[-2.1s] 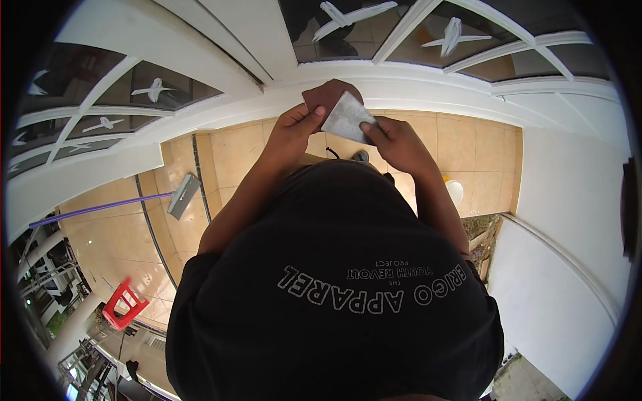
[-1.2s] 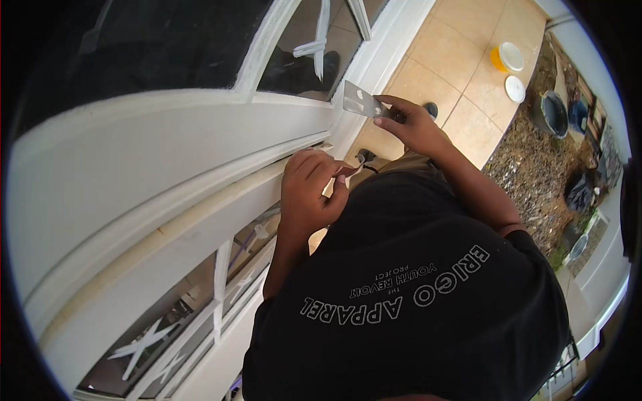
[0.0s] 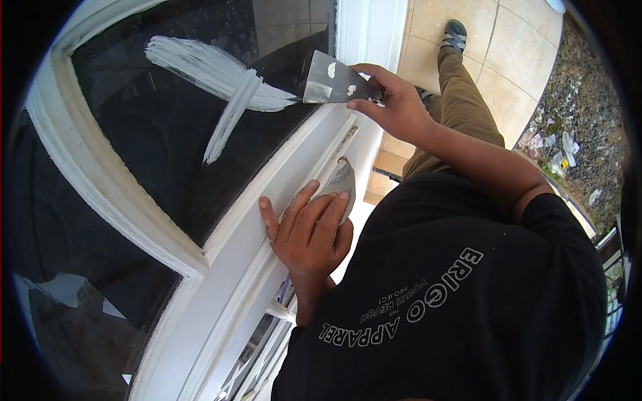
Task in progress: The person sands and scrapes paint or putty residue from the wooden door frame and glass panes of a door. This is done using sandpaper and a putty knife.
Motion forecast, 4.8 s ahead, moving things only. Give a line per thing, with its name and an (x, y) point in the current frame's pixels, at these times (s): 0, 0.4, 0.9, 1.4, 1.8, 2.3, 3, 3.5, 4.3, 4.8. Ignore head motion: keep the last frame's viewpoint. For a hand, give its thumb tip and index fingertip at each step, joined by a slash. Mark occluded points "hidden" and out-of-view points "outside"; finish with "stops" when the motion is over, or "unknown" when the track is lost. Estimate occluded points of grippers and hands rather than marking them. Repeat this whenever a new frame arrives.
metal putty knife: (339, 83) (336, 82) (346, 94) (342, 89) (341, 91) (339, 92) (338, 93) (343, 86) (332, 83) (332, 83)
reddish-brown sandpaper piece with grey backing: (339, 186) (344, 184) (346, 179) (357, 168) (355, 168) (351, 161) (353, 163) (347, 169) (343, 177) (342, 177)
left hand: (336, 213)/(346, 198) (342, 211)/(350, 195) (343, 207)/(353, 191) (352, 196)/(365, 178) (351, 197)/(361, 179) (341, 189)/(353, 177) (344, 194)/(355, 175) (341, 199)/(351, 181) (335, 206)/(346, 189) (335, 206)/(346, 189)
right hand: (350, 108)/(353, 71) (350, 108)/(351, 71) (361, 117)/(359, 79) (356, 116)/(356, 77) (356, 118)/(353, 75) (356, 120)/(353, 78) (353, 121)/(350, 79) (355, 115)/(358, 78) (343, 101)/(347, 76) (339, 99)/(344, 80)

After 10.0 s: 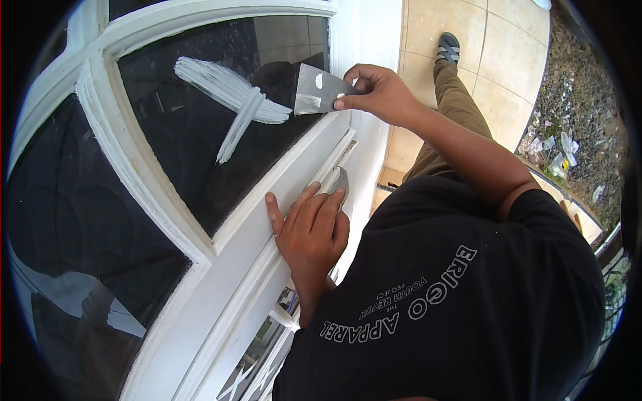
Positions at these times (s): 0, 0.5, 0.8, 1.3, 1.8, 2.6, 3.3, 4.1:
metal putty knife: (328, 91) (325, 91) (325, 90) (323, 93) (318, 98) (331, 107) (346, 89) (324, 140)
reddish-brown sandpaper piece with grey backing: (339, 181) (339, 182) (339, 181) (339, 181) (339, 183) (339, 184) (339, 184) (354, 226)
left hand: (331, 208)/(339, 196) (332, 208)/(340, 196) (331, 209)/(338, 196) (332, 209)/(341, 193) (332, 211)/(342, 194) (331, 213)/(341, 195) (333, 210)/(341, 194) (351, 242)/(358, 236)
right hand: (337, 106)/(343, 91) (338, 104)/(345, 88) (336, 105)/(344, 89) (333, 108)/(342, 91) (333, 113)/(343, 94) (344, 112)/(349, 95) (339, 127)/(344, 102) (340, 138)/(310, 131)

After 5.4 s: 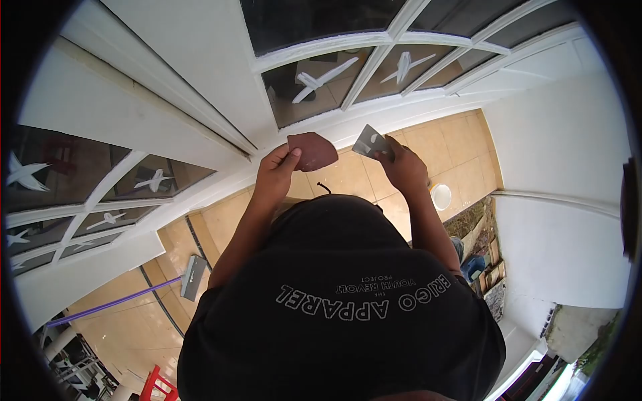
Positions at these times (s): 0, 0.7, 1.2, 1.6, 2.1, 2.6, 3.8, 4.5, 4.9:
metal putty knife: (374, 144) (353, 136) (311, 126) (295, 145) (301, 137) (297, 136) (321, 148) (315, 139) (384, 113)
reddish-brown sandpaper piece with grey backing: (312, 151) (263, 165) hidden hidden hidden hidden hidden hidden hidden
left hand: (298, 149)/(306, 144) (277, 164)/(274, 165) (294, 166)/(288, 158) (294, 169)/(288, 167) (295, 132)/(293, 136) (296, 136)/(286, 135) (317, 163)/(309, 153) (274, 166)/(270, 170) (298, 106)/(289, 98)
right hand: (376, 154)/(389, 138) (354, 143)/(351, 141) (311, 134)/(306, 130) (301, 137)/(301, 133) (311, 149)/(311, 141) (354, 65)/(347, 64) (317, 139)/(313, 137) (322, 145)/(318, 125) (389, 113)/(382, 106)

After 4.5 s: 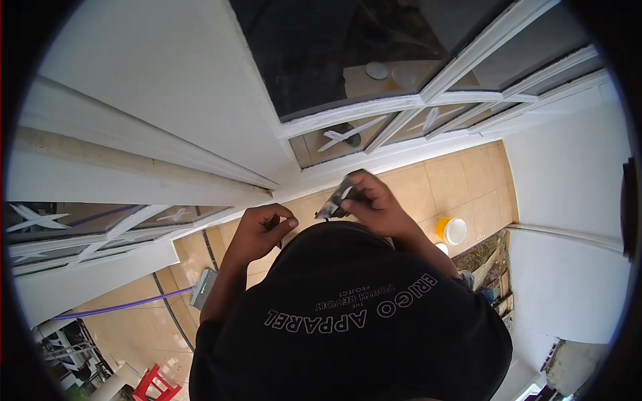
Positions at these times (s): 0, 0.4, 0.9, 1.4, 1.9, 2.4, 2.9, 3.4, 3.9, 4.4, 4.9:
metal putty knife: (337, 200) (406, 172) (340, 167) (326, 163) stops
left hand: (295, 220)/(291, 222) (322, 183)/(315, 180) (295, 172)/(297, 173) (298, 161)/(298, 165) (295, 149)/(299, 160) (290, 152)/(291, 169) (294, 151)/(297, 166) (298, 152)/(296, 169) (296, 155)/(294, 169) (292, 159)/(293, 170) (299, 155)/(301, 165)
right hand: (343, 206)/(340, 186) (412, 172)/(405, 164) (341, 163)/(336, 166) (326, 161)/(321, 160) (325, 161)/(324, 159) (325, 162)/(326, 162) (327, 162)/(330, 162) stops

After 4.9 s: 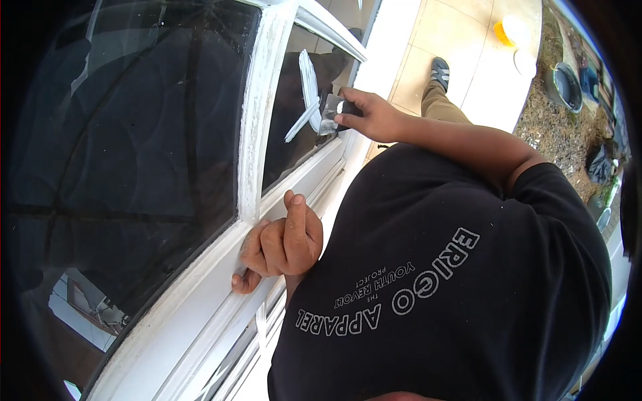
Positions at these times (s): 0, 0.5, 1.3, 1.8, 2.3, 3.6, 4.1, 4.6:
metal putty knife: (339, 113) (339, 110) (339, 106) (339, 106) (336, 110) (337, 109) (338, 107) (414, 82)
right hand: (338, 117)/(340, 108) (339, 115)/(341, 109) (340, 111)/(336, 102) (338, 111)/(336, 101) (339, 112)/(338, 102) (337, 112)/(338, 101) (339, 113)/(339, 101) (412, 85)/(416, 67)

